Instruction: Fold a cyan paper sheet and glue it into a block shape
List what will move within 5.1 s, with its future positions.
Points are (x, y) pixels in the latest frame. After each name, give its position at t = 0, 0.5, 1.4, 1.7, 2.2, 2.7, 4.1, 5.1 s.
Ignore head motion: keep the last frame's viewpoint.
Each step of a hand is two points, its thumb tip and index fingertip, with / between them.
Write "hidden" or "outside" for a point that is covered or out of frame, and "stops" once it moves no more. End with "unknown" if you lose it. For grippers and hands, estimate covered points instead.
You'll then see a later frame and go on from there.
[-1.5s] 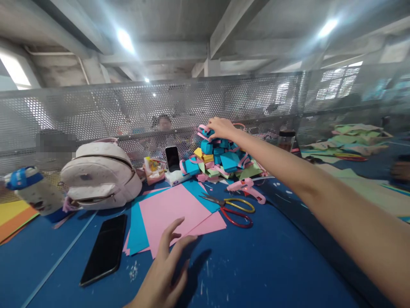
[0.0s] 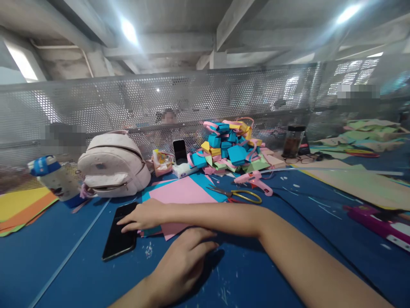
cyan paper sheet: (204, 183) (204, 183) (204, 183) (204, 183) (204, 183) (204, 183) (204, 183) (155, 200)
left hand: (202, 255)/(223, 245) (205, 259)/(225, 251) (204, 257)/(224, 253) (204, 258)/(226, 254) (204, 256)/(225, 252) (204, 255)/(224, 249) (178, 222)/(189, 217) (160, 223)/(187, 201)
right hand: (120, 236)/(117, 229) (112, 234)/(131, 193) (112, 232)/(130, 194) (120, 204)/(133, 194) (120, 230)/(128, 200) (126, 241)/(127, 195) (215, 217)/(211, 215) (196, 206)/(194, 207)

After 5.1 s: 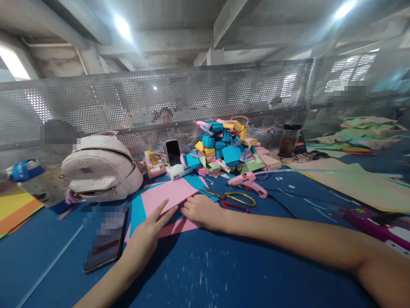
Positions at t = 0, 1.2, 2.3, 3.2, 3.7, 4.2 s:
cyan paper sheet: (138, 209) (138, 203) (160, 185) (200, 263) (204, 261) (196, 245)
pink paper sheet: (168, 195) (167, 193) (172, 173) (181, 200) stops
left hand: (147, 232)/(177, 208) (117, 208)/(124, 203) (138, 233)/(158, 219) (163, 245)/(170, 223) (136, 215)/(142, 203) (104, 215)/(109, 208)
right hand: (187, 212)/(185, 213) (186, 206)/(181, 208) (181, 187)/(181, 188) (238, 287)/(238, 295) outside (206, 264)/(210, 288)

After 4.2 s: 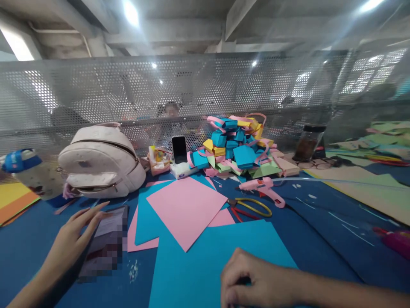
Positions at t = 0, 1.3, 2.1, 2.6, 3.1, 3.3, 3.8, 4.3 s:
cyan paper sheet: (208, 265) (208, 265) (208, 265) (230, 283) (249, 303) outside (224, 292) (214, 292)
left hand: (101, 215)/(108, 207) (104, 230)/(119, 221) (104, 226)/(118, 212) (164, 250)/(179, 232) (180, 260)/(197, 226) (189, 264)/(203, 227) (173, 236)/(192, 222) (175, 251)/(197, 239)
right hand: (223, 296)/outside (223, 296)/outside (221, 290)/outside (243, 247)/(235, 223) (272, 264)/(270, 256) (297, 272)/(286, 265) (252, 220)/(235, 221) (245, 275)/(220, 247)

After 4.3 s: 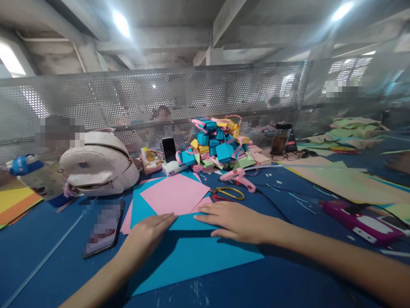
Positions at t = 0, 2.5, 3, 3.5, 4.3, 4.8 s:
cyan paper sheet: (189, 250) (211, 256) (211, 256) (211, 256) (211, 256) (214, 252)
pink paper sheet: (175, 194) (162, 187) (128, 149) (127, 139) (164, 192) (165, 190)
cyan paper sheet: (141, 206) (190, 175) (168, 180) (168, 192) (188, 178) (193, 179)
left hand: (161, 227)/(179, 217) (157, 177)/(157, 175) (108, 149)/(106, 146) (76, 142)/(75, 127) (150, 172)/(149, 167) (184, 209)/(186, 198)
right hand: (212, 235)/(195, 220) (201, 153)/(196, 153) (191, 155)/(184, 153) (172, 172)/(171, 164) (177, 154)/(171, 147) (211, 225)/(208, 209)

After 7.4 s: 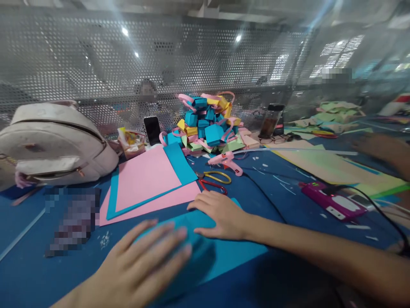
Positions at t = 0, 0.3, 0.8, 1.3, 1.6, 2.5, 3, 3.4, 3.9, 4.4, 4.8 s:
cyan paper sheet: (202, 248) (186, 254) (185, 241) (186, 252) (184, 252) (186, 250) stops
left hand: (171, 260)/(181, 234) (161, 230)/(169, 218) (158, 238)/(170, 216) (151, 238)/(172, 221) (150, 240)/(172, 225) (149, 241)/(171, 228) stops
right hand: (195, 233)/(189, 211) (193, 225)/(191, 214) (193, 226)/(181, 209) (197, 231)/(185, 214) (199, 235)/(185, 218) (199, 233)/(184, 220) (199, 233)/(184, 221) (199, 234)/(184, 221) (201, 222)/(184, 214) (203, 216)/(187, 211) (203, 214)/(187, 211)

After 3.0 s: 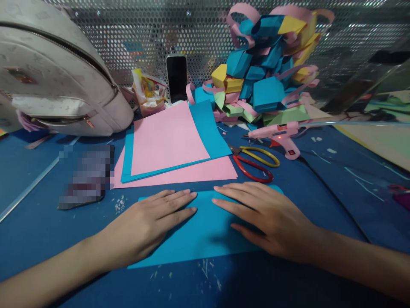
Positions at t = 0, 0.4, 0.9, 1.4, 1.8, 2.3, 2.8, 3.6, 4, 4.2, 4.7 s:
cyan paper sheet: (205, 226) (205, 226) (214, 225) (217, 224) (217, 224) (213, 224) (211, 224) (212, 225) (216, 225) (214, 223) (214, 221)
left hand: (169, 219)/(199, 210) (169, 220)/(199, 210) (168, 219)/(200, 209) (171, 218)/(201, 208) (170, 218)/(201, 209) (169, 217)/(201, 210) (168, 217)/(200, 210) (168, 217)/(201, 210) (169, 219)/(203, 213) (176, 233)/(209, 227) (189, 307)/(220, 249)
right hand: (235, 222)/(214, 202) (234, 222)/(214, 202) (239, 208)/(215, 193) (243, 202)/(218, 190) (242, 199)/(218, 190) (241, 201)/(217, 192) (241, 203)/(217, 193) (241, 204)/(216, 194) (241, 203)/(215, 193) (241, 202)/(214, 196) (228, 203)/(204, 195)

